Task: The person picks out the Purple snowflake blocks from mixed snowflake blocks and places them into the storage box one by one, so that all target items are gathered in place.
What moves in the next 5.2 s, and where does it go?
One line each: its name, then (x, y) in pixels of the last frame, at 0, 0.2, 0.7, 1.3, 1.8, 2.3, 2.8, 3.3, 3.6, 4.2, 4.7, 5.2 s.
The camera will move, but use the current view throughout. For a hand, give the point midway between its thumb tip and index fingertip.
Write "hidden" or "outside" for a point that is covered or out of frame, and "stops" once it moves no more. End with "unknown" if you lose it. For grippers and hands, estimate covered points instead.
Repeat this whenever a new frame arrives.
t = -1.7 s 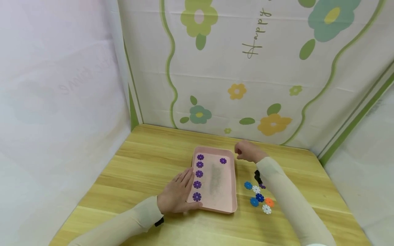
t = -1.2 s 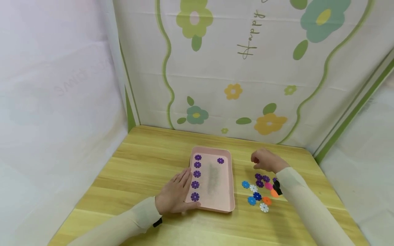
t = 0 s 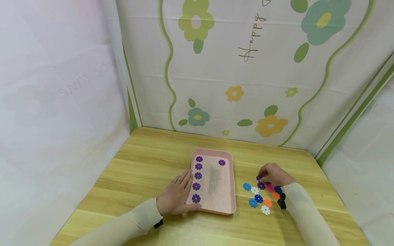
purple snowflake block: (260, 178) (259, 178) (259, 177) (250, 171) (234, 162) (223, 164) (222, 169) stops
right hand: (261, 181) (260, 181) (260, 178) (252, 169) (236, 162) (224, 165) (222, 167) (223, 166) (233, 165) (262, 178) (260, 187) (259, 189)

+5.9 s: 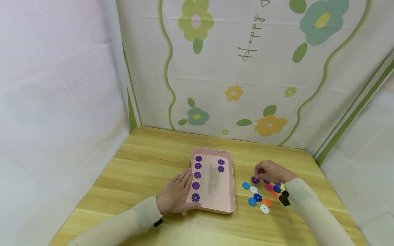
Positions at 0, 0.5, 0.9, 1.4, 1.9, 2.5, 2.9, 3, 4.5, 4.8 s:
purple snowflake block: (255, 180) (238, 169) (226, 170) (220, 176) stops
purple snowflake block: (267, 181) (267, 181) (267, 181) (267, 181) (267, 181) (267, 181) (267, 181) (267, 181) (265, 179) (259, 175)
right hand: (257, 179) (240, 169) (227, 168) (221, 174) (220, 175) (238, 168) (260, 173) (265, 174) (266, 181) (262, 175)

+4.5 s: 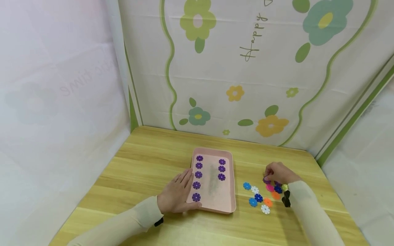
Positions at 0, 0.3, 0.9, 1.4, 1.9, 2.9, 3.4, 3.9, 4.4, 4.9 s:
purple snowflake block: (267, 180) (260, 176) (245, 170) (229, 176) (224, 185) (222, 188) stops
right hand: (267, 181) (263, 176) (247, 169) (229, 174) (224, 184) (228, 177) (259, 173) (280, 183) stops

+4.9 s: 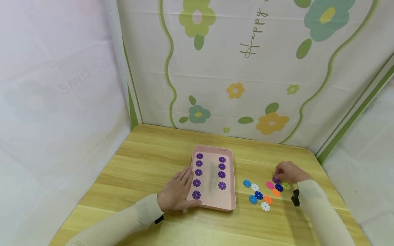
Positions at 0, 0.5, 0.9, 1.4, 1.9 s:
purple snowflake block: (276, 179) (266, 172) (252, 170) (231, 178) (224, 191)
right hand: (278, 180) (268, 173) (254, 170) (232, 177) (224, 191)

